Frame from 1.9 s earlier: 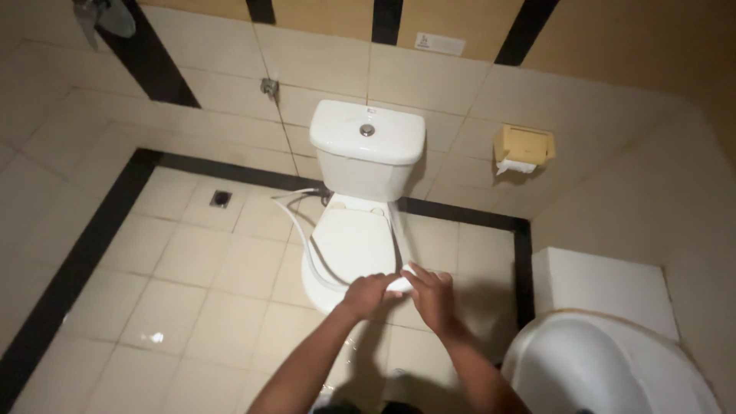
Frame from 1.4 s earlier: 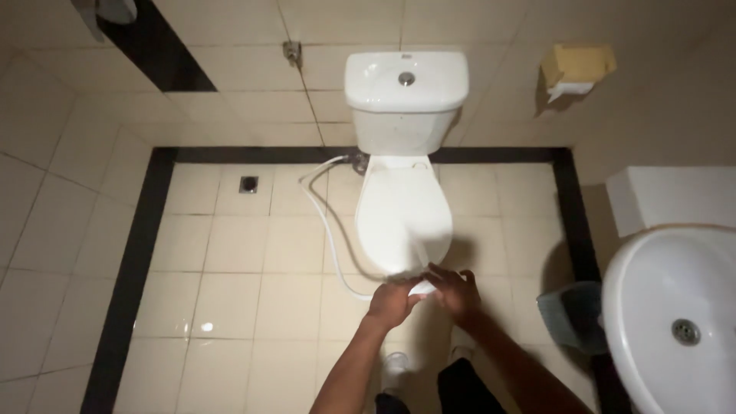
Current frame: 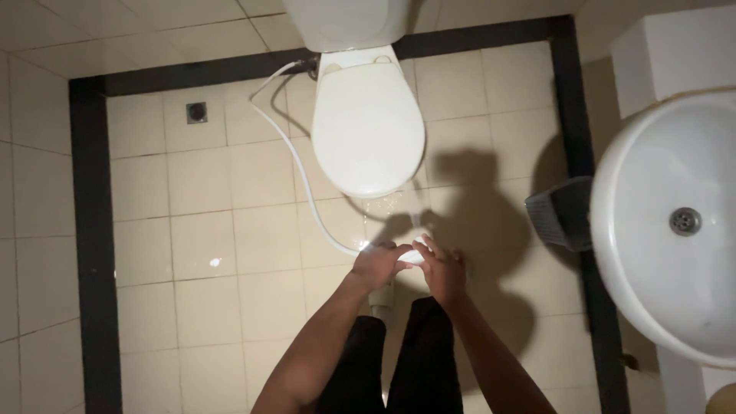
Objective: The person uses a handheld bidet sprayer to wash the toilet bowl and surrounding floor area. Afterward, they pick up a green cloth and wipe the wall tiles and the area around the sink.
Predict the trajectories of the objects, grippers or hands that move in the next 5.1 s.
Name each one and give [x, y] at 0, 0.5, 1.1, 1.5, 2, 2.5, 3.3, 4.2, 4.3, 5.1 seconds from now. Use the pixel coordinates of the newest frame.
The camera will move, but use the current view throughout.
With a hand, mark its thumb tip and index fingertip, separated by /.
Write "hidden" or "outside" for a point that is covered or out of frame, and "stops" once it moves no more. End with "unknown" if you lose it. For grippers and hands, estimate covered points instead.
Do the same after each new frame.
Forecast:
white handheld bidet sprayer with hose: [411, 256] [412, 260] [378, 264] [372, 270] [376, 283] [380, 299] [388, 318] [350, 281] [340, 269] [326, 212]
left hand: [410, 265]/[411, 246] [411, 271]/[413, 251] [379, 274]/[377, 255] [373, 282]/[369, 262] [378, 295]/[380, 271] [379, 314]/[382, 290] [385, 330]/[387, 307] [345, 293]/[350, 271] [336, 284]/[344, 259] [325, 234]/[327, 202]
right hand: [418, 264]/[415, 244] [420, 266]/[416, 248] [388, 269]/[379, 251] [381, 273]/[373, 256] [390, 287]/[385, 268] [394, 307]/[388, 286] [393, 329]/[388, 311] [364, 294]/[352, 274] [353, 280]/[342, 260] [350, 219]/[329, 198]

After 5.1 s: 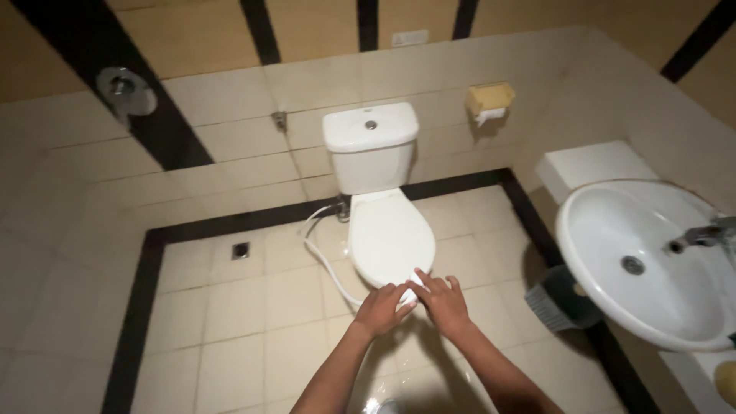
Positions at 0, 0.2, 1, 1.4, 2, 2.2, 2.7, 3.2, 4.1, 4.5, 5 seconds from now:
white handheld bidet sprayer with hose: [409, 293] [424, 293] [427, 294] [428, 296] [428, 296] [428, 296] [438, 272] [445, 294] [445, 294] [436, 253] [434, 234]
left hand: [414, 307]/[410, 285] [428, 305]/[426, 282] [430, 306]/[428, 279] [430, 309]/[429, 288] [431, 309]/[428, 288] [432, 310]/[430, 285] [443, 285]/[435, 264] [448, 312]/[440, 288] [445, 309]/[440, 289] [438, 265]/[433, 246] [434, 245]/[433, 230]
right hand: [426, 300]/[409, 284] [441, 301]/[425, 284] [438, 303]/[426, 284] [442, 304]/[429, 287] [443, 303]/[428, 286] [444, 303]/[428, 287] [454, 277]/[437, 261] [459, 303]/[443, 286] [458, 300]/[444, 285] [447, 259]/[436, 243] [452, 242]/[435, 225]

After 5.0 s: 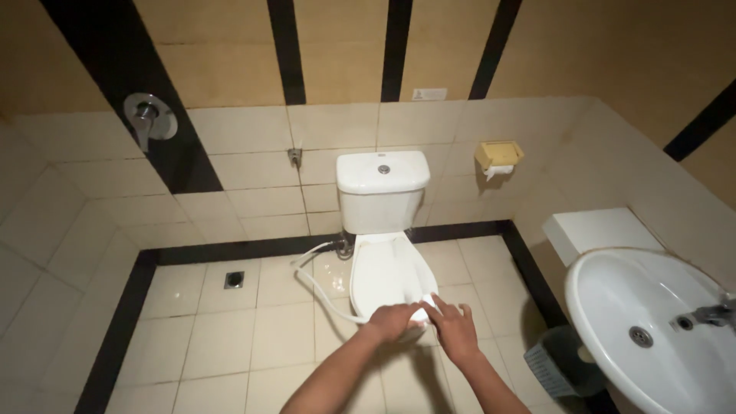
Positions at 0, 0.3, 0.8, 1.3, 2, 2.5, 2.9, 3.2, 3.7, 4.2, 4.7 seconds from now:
white handheld bidet sprayer with hose: [421, 312] [407, 300] [364, 247] [315, 180] [296, 145] [290, 128] [301, 120] [311, 111] [317, 99] [345, 88] [382, 104]
left hand: [421, 324]/[422, 305] [410, 314]/[410, 296] [370, 262]/[367, 250] [324, 201]/[320, 190] [304, 180]/[314, 169] [301, 155]/[301, 151] [306, 142]/[301, 135] [298, 129]/[297, 123] [306, 120]/[305, 115] [331, 130]/[332, 128] [362, 135]/[364, 134]
right hand: [439, 322]/[423, 302] [423, 310]/[409, 293] [382, 257]/[367, 245] [323, 208]/[314, 195] [307, 170]/[294, 154] [300, 152]/[297, 126] [313, 134]/[308, 121] [324, 124]/[317, 113] [330, 113]/[325, 104] [360, 102]/[353, 93] [395, 125]/[394, 114]

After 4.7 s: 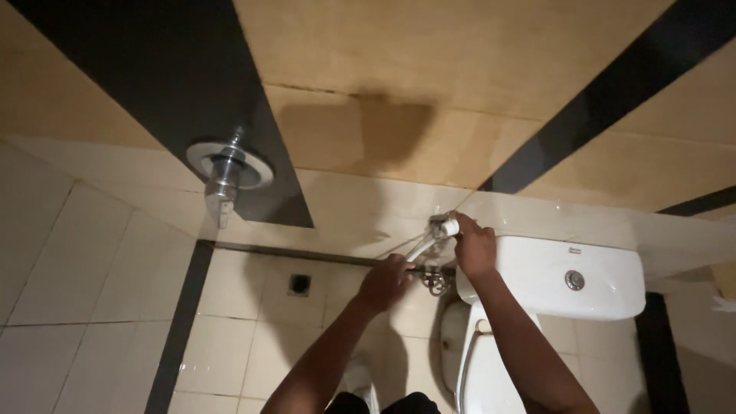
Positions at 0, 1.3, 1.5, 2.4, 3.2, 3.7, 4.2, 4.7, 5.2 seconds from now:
white handheld bidet sprayer with hose: [444, 231] [327, 363] stops
left hand: [410, 279]/[409, 268] [311, 401]/[274, 384] outside outside outside outside outside outside outside
right hand: [458, 236]/[452, 215] [307, 405]/[273, 390] outside outside outside outside outside outside outside

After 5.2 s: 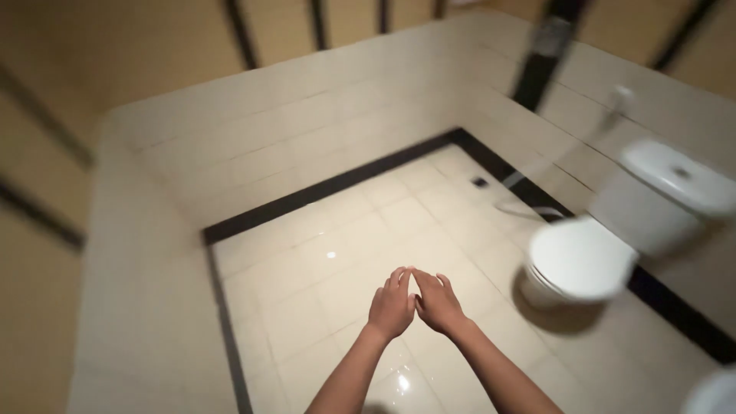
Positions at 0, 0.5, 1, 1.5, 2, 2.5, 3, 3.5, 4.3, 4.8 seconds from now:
left hand: [413, 297]/[410, 269] [555, 382]/[570, 350] outside outside outside outside outside outside outside outside
right hand: [415, 297]/[412, 269] [556, 382]/[570, 352] outside outside outside outside outside outside outside outside

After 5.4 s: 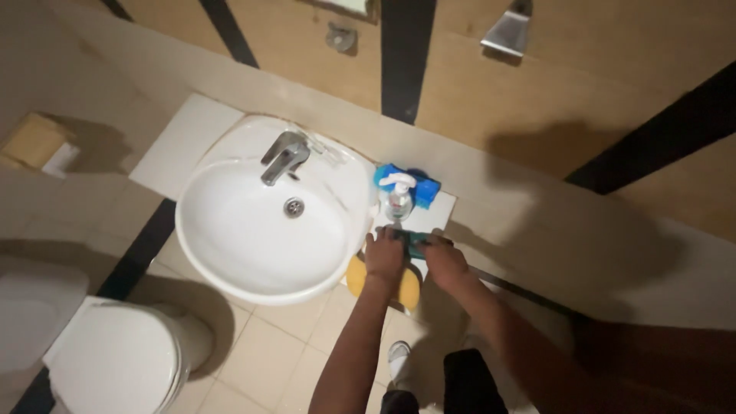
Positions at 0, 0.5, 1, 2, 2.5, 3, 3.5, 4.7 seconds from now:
dark green cloth: [412, 243] [419, 245] [425, 241] [433, 251] [435, 242] [431, 242] [431, 240] [431, 228]
left hand: [400, 251]/[398, 242] [397, 248]/[399, 239] [409, 249]/[406, 242] [422, 253]/[411, 242] [418, 249]/[411, 230] [417, 246]/[408, 234] [416, 244]/[408, 235] [414, 237]/[407, 230]
right hand: [433, 261]/[417, 249] [427, 259]/[431, 258] [443, 253]/[433, 239] [449, 280]/[433, 244] [437, 278]/[431, 240] [434, 276]/[428, 237] [434, 272]/[428, 235] [450, 250]/[429, 227]

